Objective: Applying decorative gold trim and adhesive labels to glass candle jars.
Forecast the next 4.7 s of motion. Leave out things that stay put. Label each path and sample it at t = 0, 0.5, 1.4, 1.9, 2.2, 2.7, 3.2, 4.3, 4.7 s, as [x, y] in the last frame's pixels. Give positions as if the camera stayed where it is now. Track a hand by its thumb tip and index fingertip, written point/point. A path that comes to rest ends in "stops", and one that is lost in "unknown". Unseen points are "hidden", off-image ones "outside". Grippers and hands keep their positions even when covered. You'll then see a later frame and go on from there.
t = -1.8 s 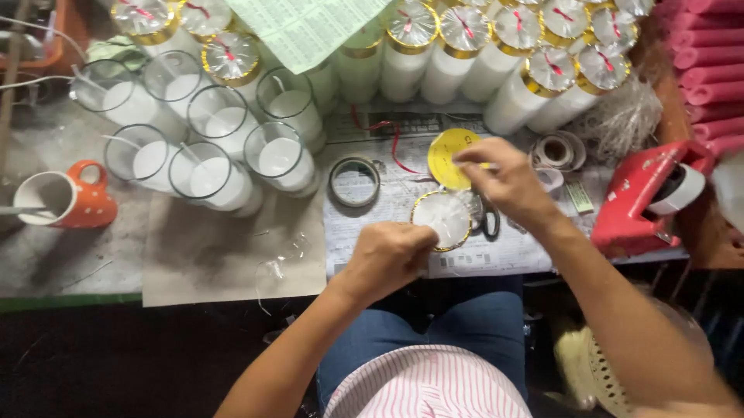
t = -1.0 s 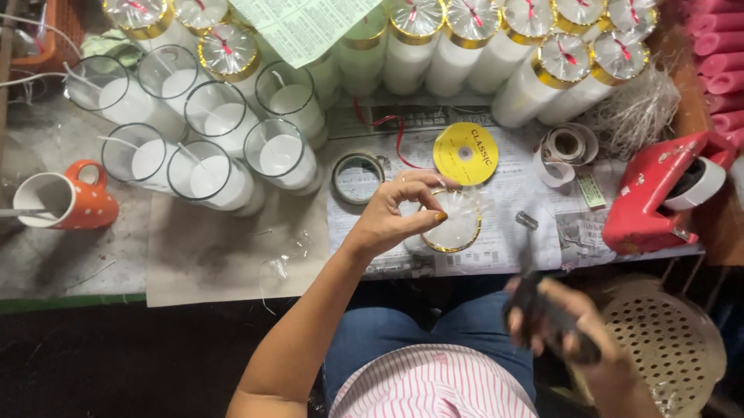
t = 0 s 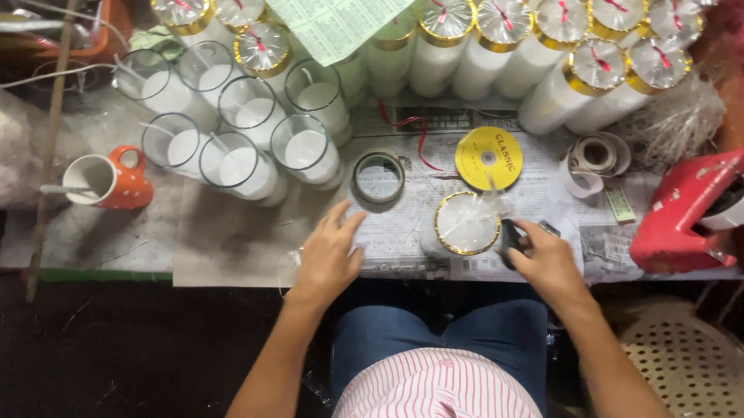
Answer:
black-handled scissors: [508, 236] [500, 213] [506, 159] stops
yellow ribbon spool: [488, 158] [488, 158] [407, 185] [410, 175] [492, 105] [551, 86] [410, 130] stops
thin red ribbon: [421, 137] [411, 128] [384, 200] [373, 212] [371, 153] [346, 175] [304, 197] [385, 244] [385, 246]
left hand: [360, 247]/[364, 215] [427, 172]/[430, 171] [384, 197]/[389, 214] [357, 177]/[372, 185] [291, 177]/[310, 187] [199, 238]/[210, 242] [260, 235]/[275, 228] [340, 269]/[341, 272] [410, 268]/[399, 209]
right hand: [511, 250]/[513, 222] [506, 236]/[512, 220] [489, 175]/[485, 160] [415, 176]/[411, 159] [497, 115]/[499, 108] [553, 95]/[561, 82] [439, 126]/[449, 102] [461, 205]/[455, 197] [419, 246]/[416, 237]

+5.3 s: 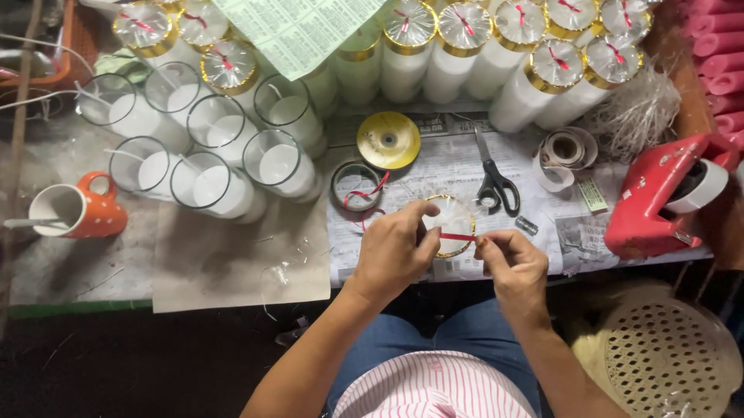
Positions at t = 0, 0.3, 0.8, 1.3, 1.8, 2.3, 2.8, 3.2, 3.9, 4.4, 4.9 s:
wrapped glass candle with gold trim: [446, 226] [446, 226] [446, 226] [446, 226] [446, 226] [446, 226] [446, 226] [446, 226] [441, 236] [457, 207] [453, 211]
black-handled scissors: [492, 176] [492, 176] [492, 176] [492, 176] [492, 176] [492, 176] [492, 176] [492, 176] [488, 174] [504, 191] [476, 283]
thin red ribbon: [456, 237] [445, 222] [365, 180] [348, 173] [435, 182] [424, 189] [427, 182] [428, 179] [372, 195] [372, 195] [442, 203]
left hand: [438, 232]/[434, 213] [437, 232]/[453, 220] [429, 231]/[442, 215] [443, 185]/[444, 177] [443, 222]/[437, 224] [436, 223]/[433, 200] [440, 215]/[437, 217] [439, 223]/[437, 232] [440, 271]/[451, 195] [488, 234]/[445, 172] [431, 202]/[431, 202]
right hand: [481, 238]/[477, 243] [482, 216]/[480, 216] [450, 201]/[445, 203] [444, 217]/[442, 215] [449, 219]/[448, 213] [447, 211]/[441, 204] [443, 196]/[437, 189] [442, 183]/[436, 178] [487, 190]/[494, 177] [496, 201]/[508, 180] [493, 318]/[462, 281]

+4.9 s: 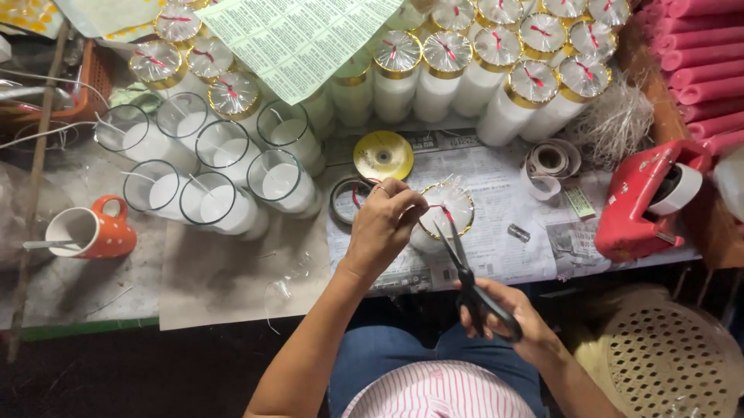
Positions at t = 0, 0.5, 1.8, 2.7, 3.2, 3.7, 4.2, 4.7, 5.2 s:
wrapped glass candle with gold trim: [443, 214] [443, 214] [443, 214] [447, 212] [481, 106] [479, 98] [472, 103] stops
black-handled scissors: [467, 281] [451, 248] [495, 215] [476, 248] [473, 239] [474, 236] [473, 237] [472, 233] [518, 247]
thin red ribbon: [432, 208] [363, 194] [381, 207] stops
glass jar with white candle: [282, 182] [282, 182] [282, 182] [282, 182] [282, 182] [282, 182] [281, 182] [328, 195] [444, 213]
left hand: [423, 209]/[423, 209] [425, 212]/[419, 214] [458, 188]/[458, 196] [463, 258]/[434, 166] [497, 129]/[475, 56] [488, 124]/[462, 72] [320, 201]/[251, 202] [372, 209]/[302, 181] [461, 241]/[421, 189]
right hand: [487, 316]/[457, 284] [459, 272]/[445, 253] [518, 237]/[491, 195] [477, 269]/[477, 245] [475, 271]/[480, 241] [481, 268]/[484, 237] [484, 260]/[485, 236] [481, 259]/[482, 234] [527, 290]/[527, 239]

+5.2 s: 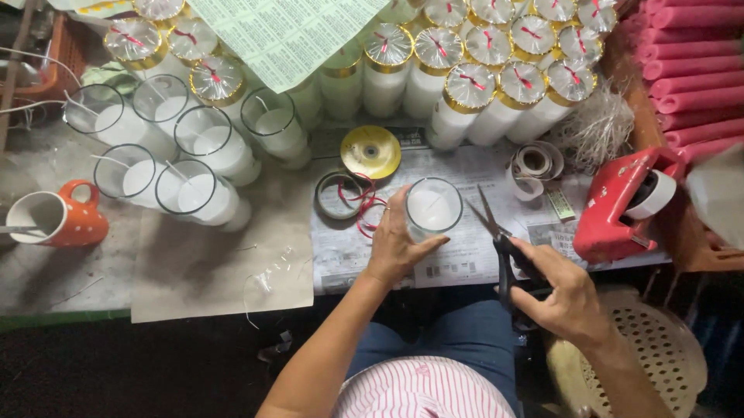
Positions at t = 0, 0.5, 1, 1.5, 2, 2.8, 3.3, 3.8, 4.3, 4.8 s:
black-handled scissors: [503, 246] [472, 229] [479, 229] [480, 235] [469, 233] stops
small green printed label: [559, 203] [559, 203] [559, 203] [559, 203] [559, 203] [557, 205] [464, 273] [442, 260] [495, 261] [447, 259]
left hand: [447, 239]/[409, 186] [447, 195]/[440, 191] [451, 191]/[442, 192] [347, 249]/[333, 252] [292, 303]/[288, 307] [330, 318]/[329, 295] [454, 269]/[459, 265] [429, 258]/[431, 256] [440, 238]/[410, 194] [428, 224]/[432, 199]
right hand: [509, 289]/[511, 239] [486, 260]/[481, 214] [493, 258]/[483, 216] [475, 250]/[477, 225] [484, 243]/[484, 228] [566, 223]/[563, 225] [474, 283]/[470, 275] [456, 266]/[456, 262] [514, 271]/[514, 262] [467, 256]/[470, 256]

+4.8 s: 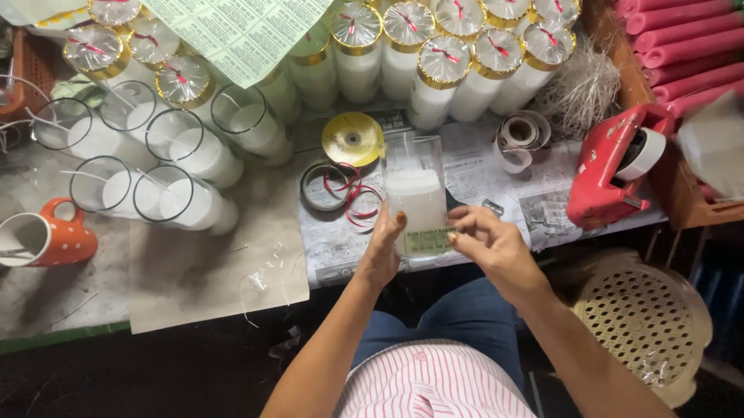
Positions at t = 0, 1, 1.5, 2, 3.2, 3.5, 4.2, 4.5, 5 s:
glass jar with white candle: [416, 197] [413, 204] [405, 204] [407, 202] [422, 206] [421, 208] [428, 207] [421, 227] [414, 220]
small green printed label: [429, 240] [417, 232] [412, 232] [416, 231] [428, 236] [425, 240] [447, 240] [454, 245] [457, 239]
left hand: [407, 207]/[412, 181] [420, 235]/[400, 198] [413, 237]/[395, 197] [413, 234]/[395, 194] [433, 242]/[410, 199] [435, 249]/[412, 201] [430, 247]/[414, 206] [440, 262]/[418, 207] [441, 259]/[414, 217]
right hand: [450, 236]/[453, 235] [460, 227]/[462, 220] [637, 205]/[642, 206] [637, 210]/[641, 211] [448, 227]/[465, 233] [438, 231]/[459, 230] [438, 259]/[457, 198] [459, 267]/[468, 204] [626, 200]/[630, 199]

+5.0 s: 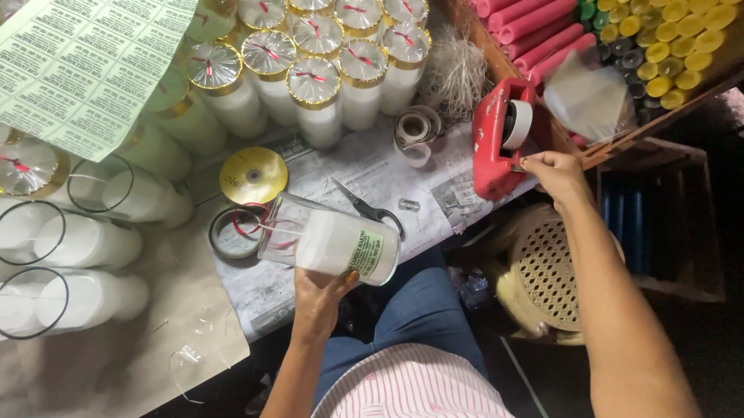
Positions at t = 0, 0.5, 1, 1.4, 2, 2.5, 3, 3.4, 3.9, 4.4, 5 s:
glass jar with white candle: [331, 240] [331, 234] [327, 232] [309, 243] [316, 249] [312, 250] [302, 242] [319, 207] [331, 208] stops
small green printed label: [365, 253] [365, 244] [363, 237] [356, 240] [366, 240] [356, 241] [340, 245] hidden hidden hidden hidden
left hand: [364, 274]/[330, 238] [364, 268]/[328, 225] [361, 261]/[312, 226] [354, 265]/[311, 226] [363, 282]/[302, 242] [359, 266]/[307, 235] [333, 257]/[285, 223] [343, 239]/[311, 187] [275, 258]/[263, 231] [273, 282]/[268, 268] [410, 160]/[405, 161]
right hand: [523, 164]/[526, 161] [520, 188]/[522, 188] [430, 244]/[425, 247] [379, 258]/[378, 270] [365, 261]/[374, 271] [352, 264]/[362, 275] [364, 227]/[363, 218] [355, 202]/[360, 188] [380, 202]/[384, 188] [420, 166]/[420, 152] [428, 166]/[427, 163]

